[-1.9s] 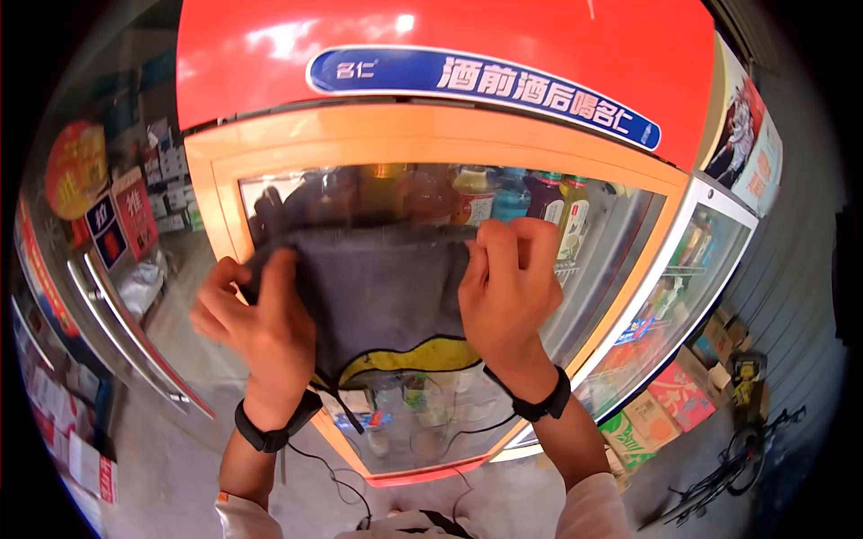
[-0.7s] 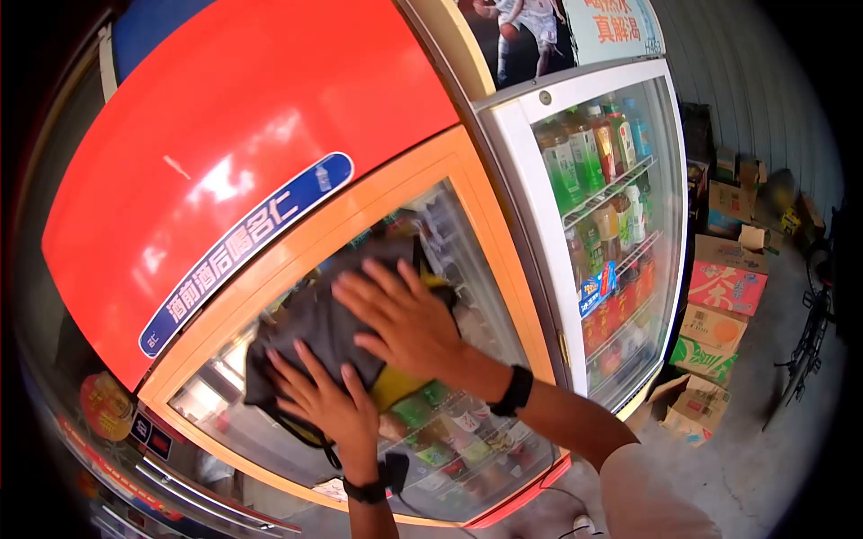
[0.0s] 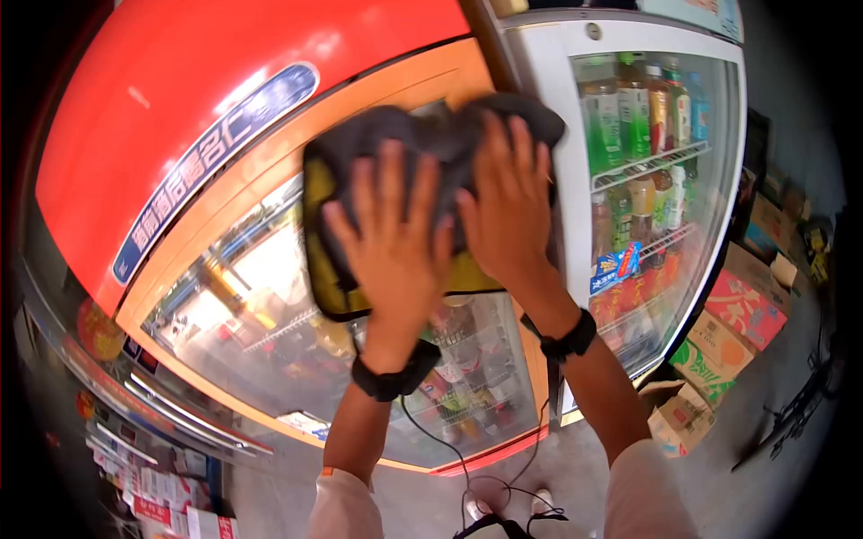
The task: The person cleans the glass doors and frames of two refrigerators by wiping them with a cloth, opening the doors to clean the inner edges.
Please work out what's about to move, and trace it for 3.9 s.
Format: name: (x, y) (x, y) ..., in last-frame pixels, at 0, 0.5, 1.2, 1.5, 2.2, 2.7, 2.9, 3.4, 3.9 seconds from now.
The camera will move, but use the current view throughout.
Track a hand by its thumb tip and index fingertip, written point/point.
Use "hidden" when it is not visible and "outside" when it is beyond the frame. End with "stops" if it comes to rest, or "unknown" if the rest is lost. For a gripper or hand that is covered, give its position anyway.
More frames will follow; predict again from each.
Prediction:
gray and yellow cleaning cloth: (431, 202) (425, 235) (405, 318) (359, 272) (250, 340) (219, 350) (273, 356) (266, 360) (243, 357)
left hand: (444, 221)/(429, 161) (446, 247)/(436, 195) (408, 335)/(396, 307) (362, 302)/(344, 257) (261, 356)/(239, 333) (239, 363)/(223, 348) (279, 374)/(268, 351) (271, 376)/(261, 353) (250, 374)/(238, 353)
right hand: (457, 193)/(481, 136) (475, 237)/(497, 194) (432, 324)/(430, 285) (394, 286)/(410, 236) (262, 352)/(254, 315) (234, 360)/(217, 329) (291, 364)/(282, 333) (282, 373)/(269, 347) (260, 369)/(252, 346)

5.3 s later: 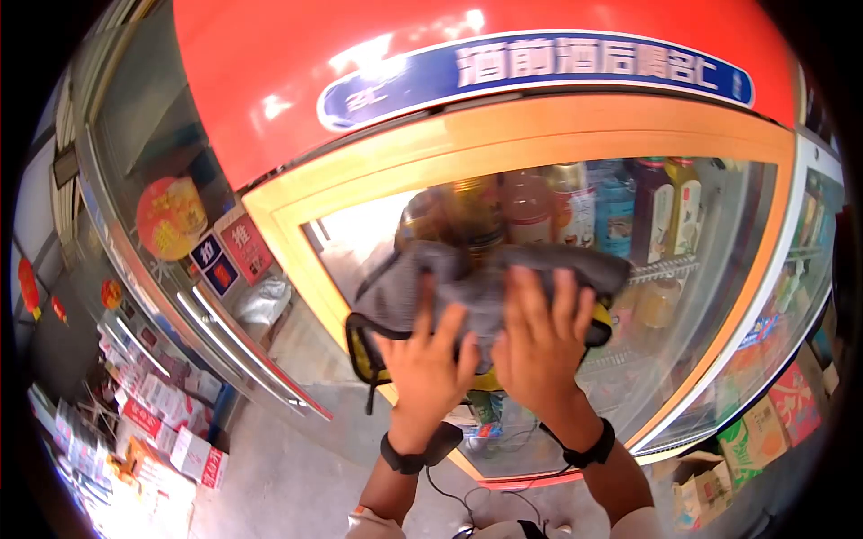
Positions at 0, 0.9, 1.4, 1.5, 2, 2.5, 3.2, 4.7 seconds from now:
gray and yellow cleaning cloth: (483, 307) (654, 212) (716, 221) (710, 271) (728, 252) (621, 294) (561, 344) (525, 354)
left hand: (469, 337)/(456, 296) (648, 238)/(667, 166) (719, 230)/(740, 170) (712, 293)/(733, 244) (741, 280)/(764, 235) (601, 328)/(584, 279) (557, 380)/(555, 354) (506, 377)/(484, 335)
right hand: (504, 328)/(501, 279) (673, 234)/(711, 177) (730, 220)/(762, 177) (735, 275)/(763, 248) (748, 261)/(770, 231) (637, 305)/(650, 259) (576, 361)/(590, 320) (538, 365)/(545, 333)

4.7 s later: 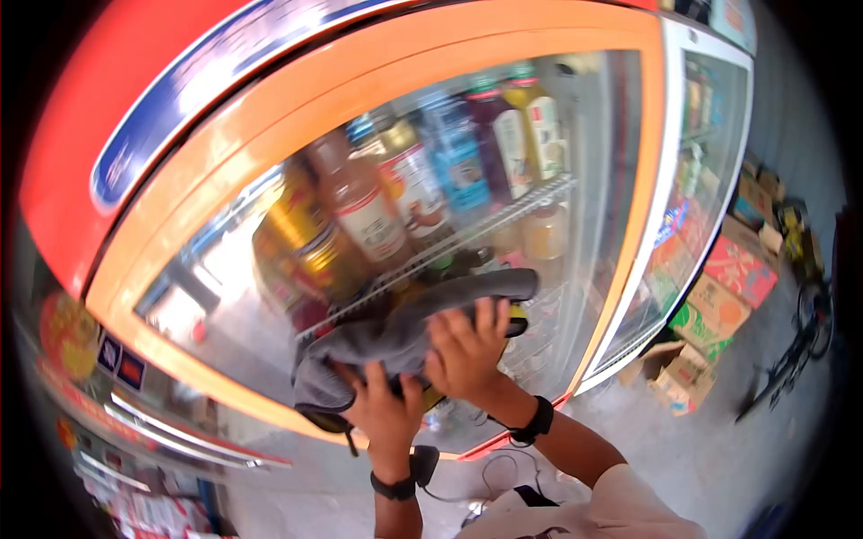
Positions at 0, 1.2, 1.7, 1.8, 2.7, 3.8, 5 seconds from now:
gray and yellow cleaning cloth: (409, 344) (569, 310) (570, 304) (547, 334) (487, 348) (383, 327) (559, 297)
left hand: (403, 373)/(358, 340) (571, 333)/(573, 297) (588, 331)/(599, 305) (571, 353)/(580, 328) (506, 370)/(504, 350) (406, 367)/(377, 310) (566, 290)/(545, 258)
right hand: (427, 350)/(419, 314) (567, 327)/(594, 302) (565, 329)/(590, 313) (542, 352)/(566, 332) (504, 349)/(521, 311) (422, 334)/(433, 270) (598, 300)/(609, 280)

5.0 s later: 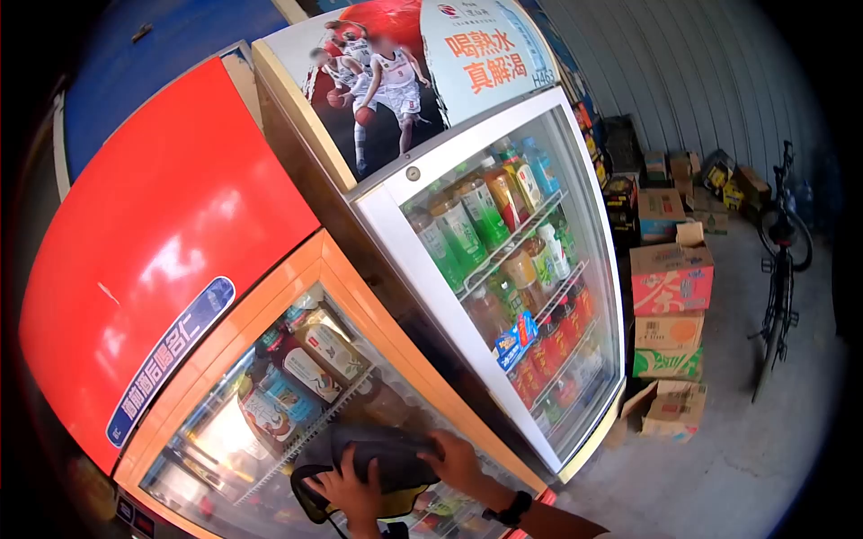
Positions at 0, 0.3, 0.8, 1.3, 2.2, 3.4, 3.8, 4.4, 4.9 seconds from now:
gray and yellow cleaning cloth: (371, 468) (406, 480) (464, 437) (483, 374) (500, 210) (510, 200) (555, 160) (572, 182) (505, 258)
left hand: (375, 462)/(346, 447) (404, 478)/(387, 468) (456, 438)/(432, 434) (479, 385)/(435, 384) (481, 228)/(444, 214) (506, 203)/(466, 197) (561, 160)/(549, 137) (580, 180)/(571, 156) (511, 264)/(486, 255)
right hand: (420, 457)/(430, 438) (452, 484)/(455, 469) (517, 419)/(521, 404) (528, 345)/(524, 325) (527, 171)/(525, 156) (510, 206)/(495, 170) (557, 159)/(560, 136) (573, 167)/(578, 151) (511, 259)/(491, 231)

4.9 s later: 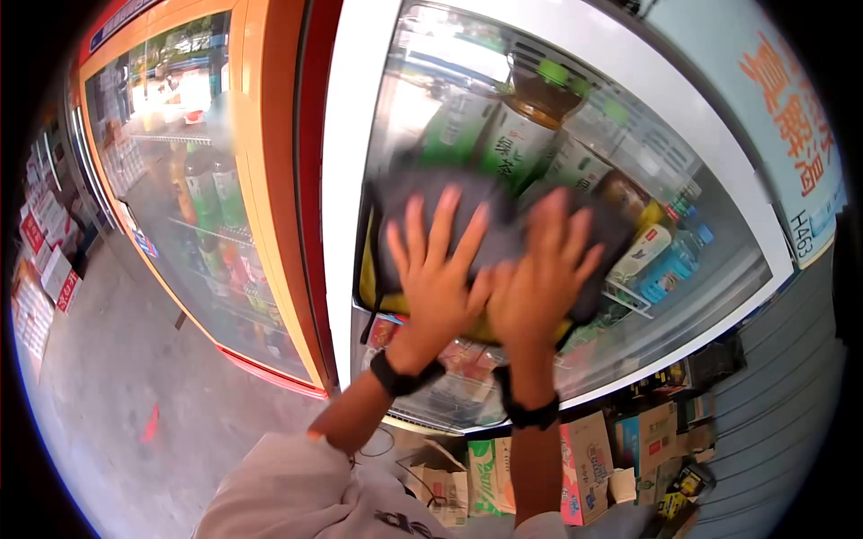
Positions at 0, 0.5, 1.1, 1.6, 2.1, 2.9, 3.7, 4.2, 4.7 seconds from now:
gray and yellow cleaning cloth: (488, 249) (401, 203) (378, 226) (372, 307) (361, 288) (352, 281) (346, 282) (349, 310) (342, 320)
left hand: (486, 263)/(475, 214) (416, 234)/(428, 178) (386, 252)/(390, 199) (357, 323)/(329, 283) (343, 299)/(322, 259) (334, 297)/(317, 275) (341, 314)/(318, 283) (343, 331)/(327, 311) (330, 329)/(319, 312)
right hand: (492, 259)/(527, 208) (426, 216)/(492, 171) (401, 240)/(450, 196) (362, 321)/(380, 297) (348, 295)/(368, 264) (332, 291)/(341, 259) (311, 272)/(323, 231) (314, 306)/(319, 276) (312, 321)/(314, 291)

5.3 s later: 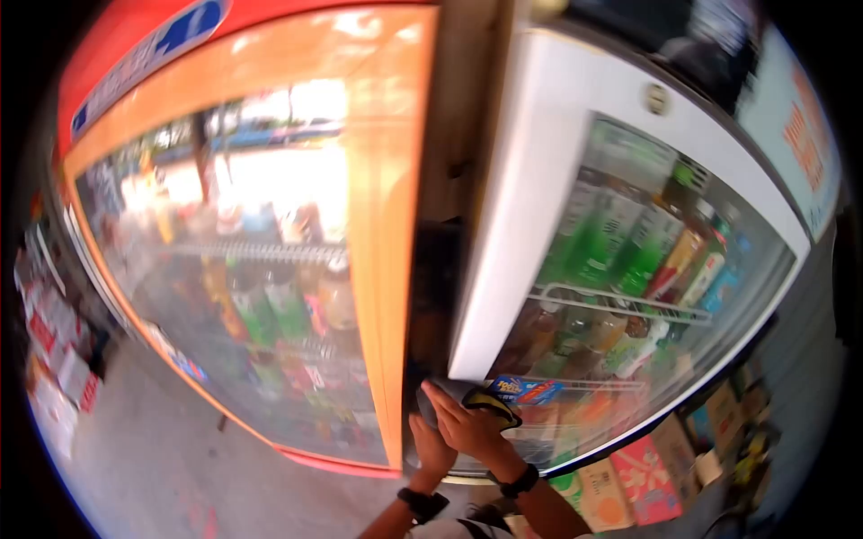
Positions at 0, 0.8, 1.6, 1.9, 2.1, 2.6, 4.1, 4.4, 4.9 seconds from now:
gray and yellow cleaning cloth: (465, 404) (503, 381) (494, 398) (496, 399) (533, 346) (542, 330) (692, 285) (675, 316) (696, 352)
left hand: (451, 425)/(429, 407) (474, 387)/(439, 357) (474, 405)/(442, 382) (464, 402)/(436, 378) (507, 357)/(448, 318) (529, 341)/(522, 288) (677, 308)/(691, 256) (650, 339)/(649, 294) (678, 371)/(687, 339)
right hand: (443, 415)/(431, 392) (480, 392)/(496, 363) (472, 404)/(478, 382) (471, 402)/(476, 378) (504, 357)/(514, 312) (547, 341)/(580, 300) (696, 302)/(734, 276) (669, 331)/(694, 293) (693, 357)/(712, 336)

